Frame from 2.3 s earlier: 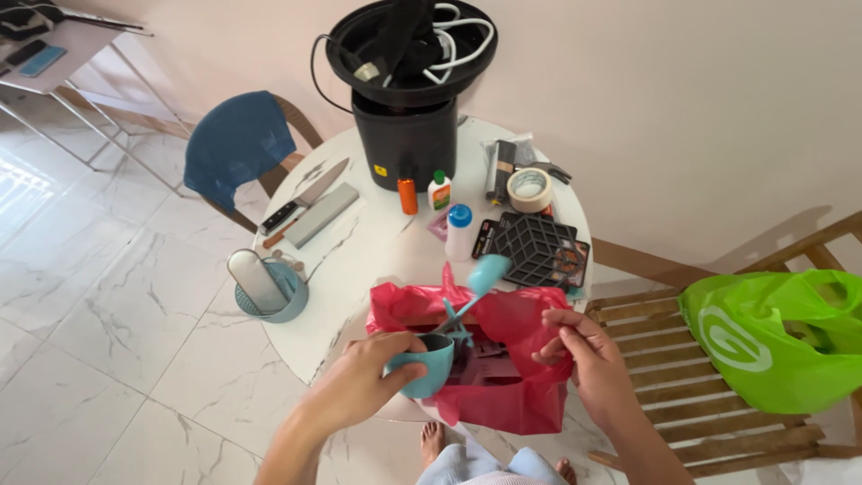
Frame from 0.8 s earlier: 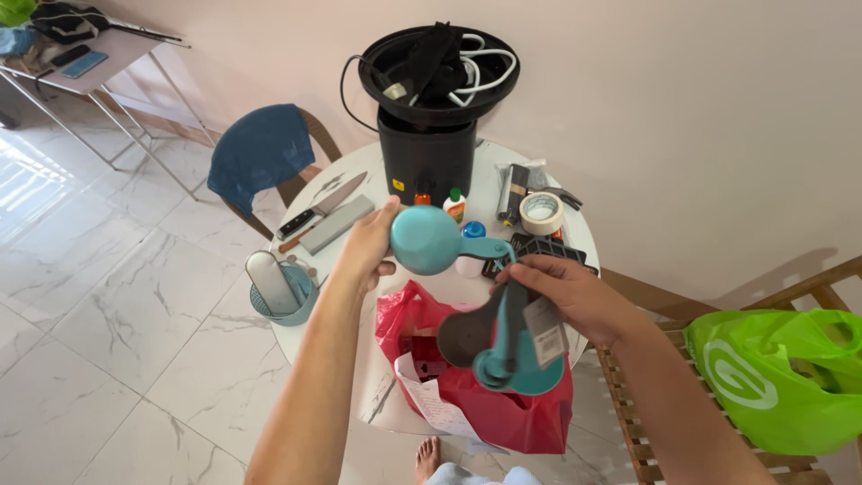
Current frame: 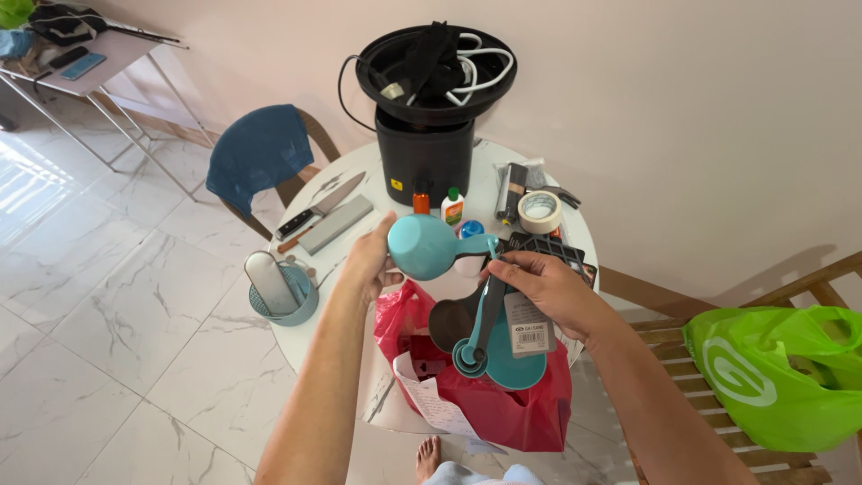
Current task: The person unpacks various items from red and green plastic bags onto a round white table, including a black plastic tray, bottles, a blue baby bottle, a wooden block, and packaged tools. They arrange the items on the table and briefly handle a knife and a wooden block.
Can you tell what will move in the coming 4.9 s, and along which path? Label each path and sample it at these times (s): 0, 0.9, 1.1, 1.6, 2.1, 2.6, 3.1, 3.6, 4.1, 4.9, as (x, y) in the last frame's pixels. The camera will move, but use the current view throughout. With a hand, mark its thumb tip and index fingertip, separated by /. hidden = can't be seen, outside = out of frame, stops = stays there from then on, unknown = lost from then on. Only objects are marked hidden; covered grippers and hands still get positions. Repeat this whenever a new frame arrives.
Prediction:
teal and gray measuring cup set: (478, 296) (473, 239) (475, 244) (498, 235) (502, 252) (513, 249) (451, 242) (403, 272) (427, 263) (446, 252)
red plastic bag: (478, 391) (478, 391) (478, 391) (478, 391) (478, 391) (478, 391) (478, 391) (500, 363) (525, 355) (536, 338)
left hand: (390, 211)/(408, 233) (422, 296)/(418, 263) (418, 303)/(428, 258) (472, 279)/(454, 222) (493, 290)/(502, 256) (519, 261)/(494, 218) (429, 199)/(436, 194) (382, 251)/(378, 250) (392, 269)/(392, 269) (423, 255)/(436, 248)
right hand: (495, 266)/(485, 280) (504, 258)/(507, 239) (507, 259)/(534, 212) (516, 261)/(515, 216) (529, 273)/(509, 237) (514, 244)/(533, 203) (512, 263)/(515, 220) (531, 347)/(558, 317) (580, 349)/(587, 346) (599, 353)/(605, 312)

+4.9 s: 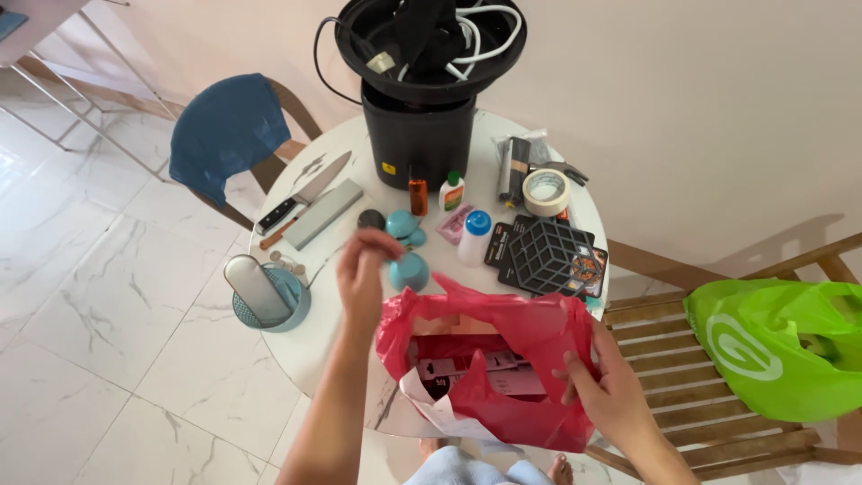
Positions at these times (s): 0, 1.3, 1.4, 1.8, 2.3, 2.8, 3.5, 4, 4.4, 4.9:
red plastic bag: (488, 364) (503, 408) (501, 394) (496, 399) (496, 400) (497, 396) (469, 427) (481, 436) (542, 433) outside
wooden knife block: hidden (456, 302) (400, 244) (316, 285) (345, 274) (352, 292) stops
orange carded hardware package: hidden hidden hidden hidden hidden hidden (391, 390) (413, 379) (449, 397) (604, 431)
left hand: (379, 253)/(392, 245) (423, 336)/(419, 303) (398, 283)/(349, 261) (355, 301)/(347, 290) (371, 285)/(371, 259) (469, 357)/(456, 359) (371, 369)/(366, 367) (402, 367)/(394, 358) (424, 381)/(426, 383) (606, 455)/(607, 451)
right hand: (568, 357)/(577, 310) (572, 337)/(577, 293) (573, 337)/(576, 294) (576, 345)/(578, 297) (576, 353)/(571, 301) (567, 374)/(557, 320) (544, 417)/(521, 369) (576, 405)/(567, 344) (634, 345)/(632, 284) outside/(835, 416)

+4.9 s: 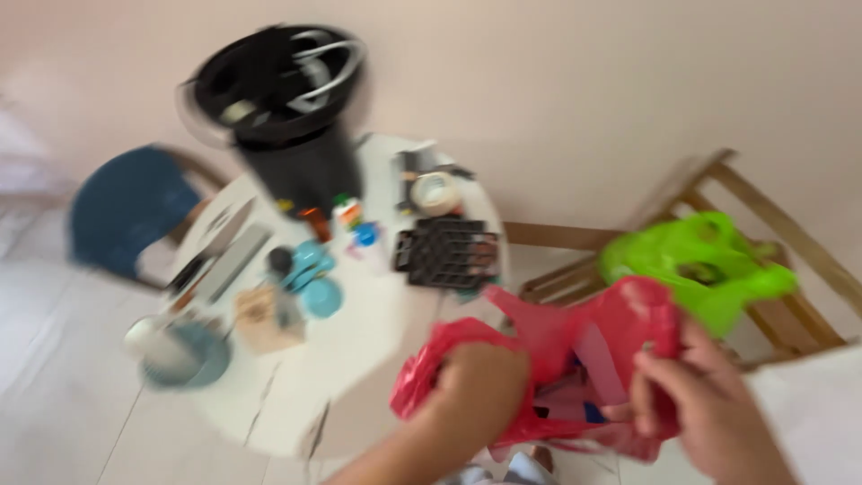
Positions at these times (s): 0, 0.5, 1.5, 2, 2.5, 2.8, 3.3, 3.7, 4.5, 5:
red plastic bag: (559, 366) (690, 446) (689, 389) (688, 359) (699, 340) (692, 329) (673, 333) (688, 350) (657, 370) (665, 389)
orange carded hardware package: (502, 375) (643, 372) (691, 242) (752, 268) (752, 268) (752, 268) (752, 268) (752, 268) hidden hidden
orange package of black hooks: hidden hidden hidden hidden hidden hidden (674, 332) (647, 303) (621, 279) (618, 280)
left hand: (498, 392)/(499, 388) (603, 341)/(596, 338) (742, 261)/(744, 261) (790, 227)/(791, 225) (614, 378)/(611, 374) (635, 384)/(638, 369) (656, 313)/(652, 313) (644, 259)/(642, 272) (580, 269)/(585, 265) (576, 278)/(577, 272)
right hand: (652, 356)/(640, 303) (787, 451)/(792, 410) (778, 449)/(797, 430) (781, 431)/(792, 411) (798, 385)/(809, 349) (793, 369)/(796, 330) (783, 373)/(787, 338) (771, 368)/(773, 334) (748, 389)/(740, 367) (756, 419)/(749, 396)

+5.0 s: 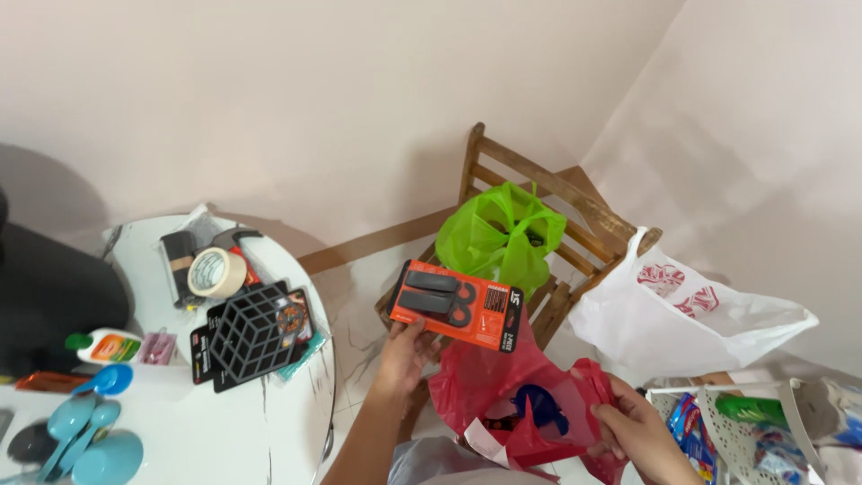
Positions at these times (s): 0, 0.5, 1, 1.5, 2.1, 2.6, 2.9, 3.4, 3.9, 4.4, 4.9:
red plastic bag: (525, 404) (476, 399) (411, 394) (390, 375) (383, 388) (375, 386) (364, 398) (374, 394) (367, 393) (356, 411) (360, 424)
orange package of black hooks: (457, 306) (310, 303) (257, 308) (220, 327) stops
blue funnel: (539, 407) (539, 407) (539, 407) (539, 407) (456, 389) (381, 372) (333, 362) (147, 436) (117, 412) (64, 449) (64, 449)
left hand: (419, 320)/(419, 311) (299, 339)/(298, 333) (257, 335)/(257, 333) (257, 328)/(268, 321) (427, 359)/(427, 330) (395, 369)/(398, 376) (325, 365)/(330, 361) (136, 447)/(155, 437) (126, 409)/(114, 409) (196, 411)/(214, 405) (383, 437)/(361, 391)
right hand: (596, 405)/(586, 379) (549, 382)/(533, 352) (483, 350)/(463, 316) (461, 319)/(440, 293) (503, 366)/(451, 329) (470, 319)/(433, 299) (424, 316)/(404, 306) (426, 322)/(408, 315) (428, 328)/(410, 320) (422, 341)/(398, 327) (437, 344)/(403, 336)

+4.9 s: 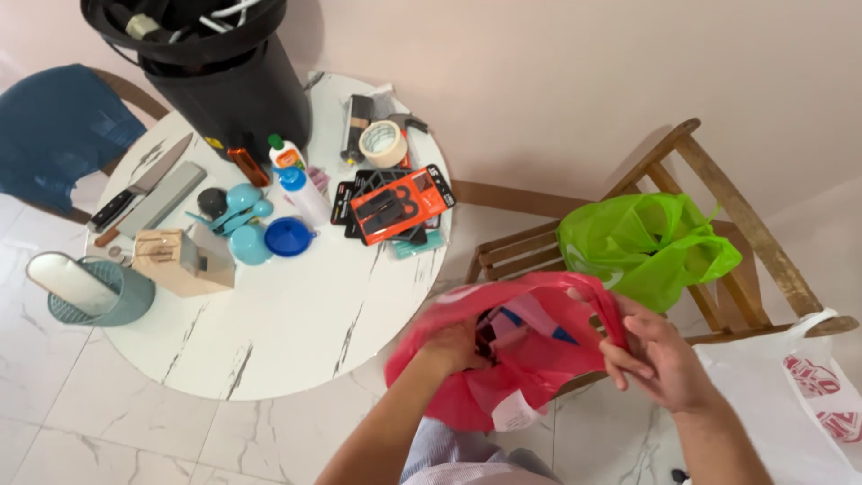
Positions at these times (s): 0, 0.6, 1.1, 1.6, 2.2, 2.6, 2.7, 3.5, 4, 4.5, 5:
red plastic bag: (509, 348) (472, 399) (472, 349) (466, 350) (464, 354) (488, 347) (493, 345) (491, 375) (468, 347) (437, 346) (456, 348)
squeeze bottle with blue cap: hidden hidden (214, 271) (248, 193) (238, 206) stops
squeeze bottle with blue cap: hidden hidden hidden hidden hidden hidden hidden hidden hidden (454, 320) (442, 336)
left hand: (488, 366)/(480, 318) (585, 361)/(573, 311) (316, 259)/(293, 245) (304, 210)/(268, 195) (298, 219)/(261, 201) (462, 338)/(476, 327) (473, 351)/(493, 336) (567, 334)/(570, 309) (491, 331)/(502, 307) (448, 330)/(453, 316) (486, 356)/(484, 314)
right hand: (632, 315)/(581, 290) (601, 329)/(538, 292) (573, 310)/(546, 289) (568, 315)/(536, 294) (573, 316)/(544, 294) (595, 324)/(555, 294) (604, 330)/(562, 298) (619, 399)/(555, 337) (599, 317)/(547, 277) (541, 312)/(503, 273) (561, 307)/(526, 274)

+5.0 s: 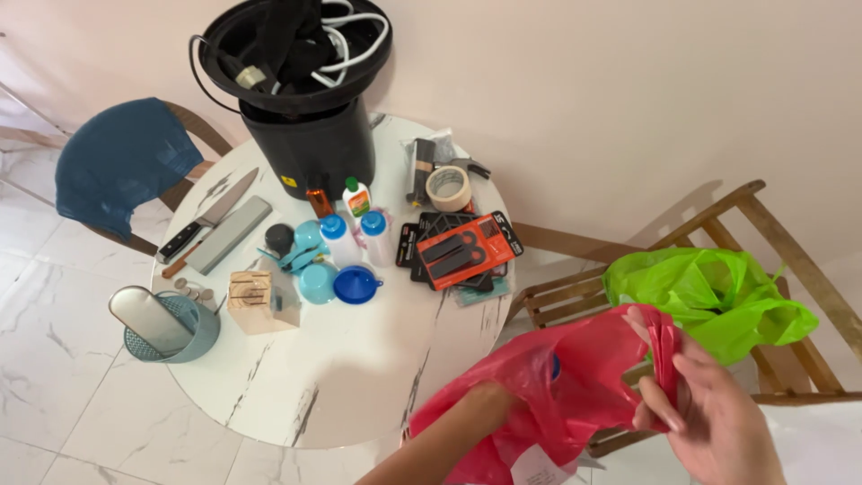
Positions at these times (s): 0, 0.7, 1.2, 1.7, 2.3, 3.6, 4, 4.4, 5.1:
red plastic bag: (559, 391) (552, 376) (551, 387) (554, 387) (571, 383) (577, 381) (561, 391) (495, 408) (472, 409)
squeeze bottle with blue cap: (543, 377) (376, 263) (378, 252) (385, 244) stops
white peeler on black card: hidden hidden hidden hidden hidden hidden (541, 369) (533, 355) (454, 325)
carded steel knife: hidden hidden hidden hidden hidden (580, 380) (587, 314) (560, 301) (521, 330)
left hand: (577, 403)/(572, 358) (399, 265)/(367, 245) (396, 261)/(362, 236) (429, 274)/(426, 268) (547, 350)/(536, 348) (536, 380)/(533, 380) (551, 376)/(553, 349) (551, 334)/(546, 331) (442, 288)/(453, 292)
right hand: (687, 359)/(634, 321) (665, 339)/(639, 318) (671, 350)/(638, 326) (677, 361)/(642, 328) (741, 408)/(651, 362) (715, 352)/(682, 307) (679, 313)/(642, 305) (567, 317)/(555, 326) (534, 306)/(528, 323)

